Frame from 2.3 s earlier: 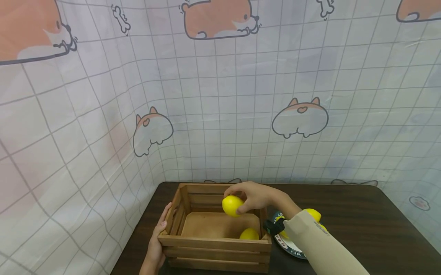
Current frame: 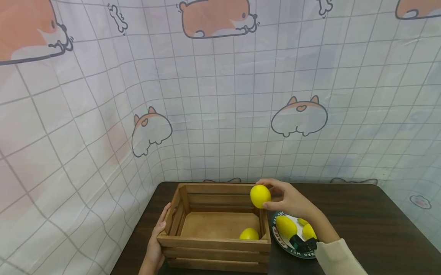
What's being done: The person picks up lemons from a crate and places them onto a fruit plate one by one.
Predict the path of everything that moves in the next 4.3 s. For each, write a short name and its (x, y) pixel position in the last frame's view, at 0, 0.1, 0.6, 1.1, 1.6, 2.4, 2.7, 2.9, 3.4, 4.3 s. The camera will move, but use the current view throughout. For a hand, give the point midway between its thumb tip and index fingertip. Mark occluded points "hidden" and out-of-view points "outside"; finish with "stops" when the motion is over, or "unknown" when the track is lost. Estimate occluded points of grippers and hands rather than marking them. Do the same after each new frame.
yellow lemon: (260, 196) (262, 196) (270, 195) (277, 194) (283, 197) (286, 202) (286, 202) (286, 201) (285, 203) (285, 208)
right hand: (257, 192) (259, 192) (267, 191) (274, 189) (279, 193) (280, 197) (280, 197) (280, 197) (279, 199) (280, 205)

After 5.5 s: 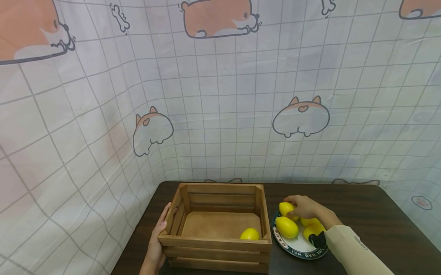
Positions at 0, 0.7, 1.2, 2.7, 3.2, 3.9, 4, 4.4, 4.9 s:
right hand: (282, 206) (283, 206) (283, 203) (245, 190) (225, 198) (224, 212) (224, 213) (226, 220) (234, 229)

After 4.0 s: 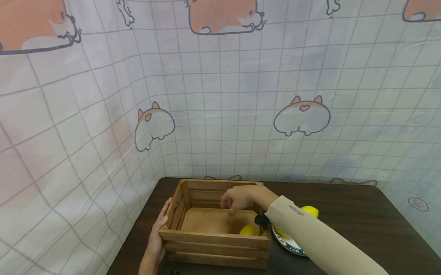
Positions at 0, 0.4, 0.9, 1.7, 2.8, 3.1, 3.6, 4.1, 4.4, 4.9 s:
yellow lemon: (249, 231) (249, 231) (249, 231) (252, 230) (245, 230) (235, 229) (224, 212) (221, 201) (221, 197) (222, 193)
right hand: (225, 210) (227, 217) (234, 225) (240, 230) (233, 231) (229, 227) (220, 208) (217, 197) (217, 192) (220, 187)

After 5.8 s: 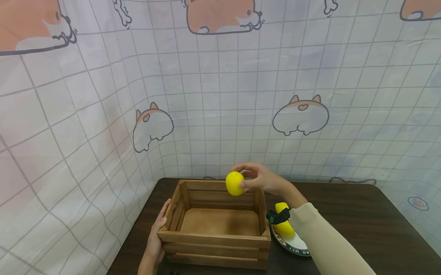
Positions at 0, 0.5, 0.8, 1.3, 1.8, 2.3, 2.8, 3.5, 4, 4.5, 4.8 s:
yellow lemon: (236, 183) (248, 183) (259, 184) (277, 191) (289, 203) (297, 220) (301, 232) (302, 241) stops
right hand: (234, 178) (247, 177) (258, 178) (277, 185) (289, 196) (296, 212) (299, 223) (297, 232) (293, 233) stops

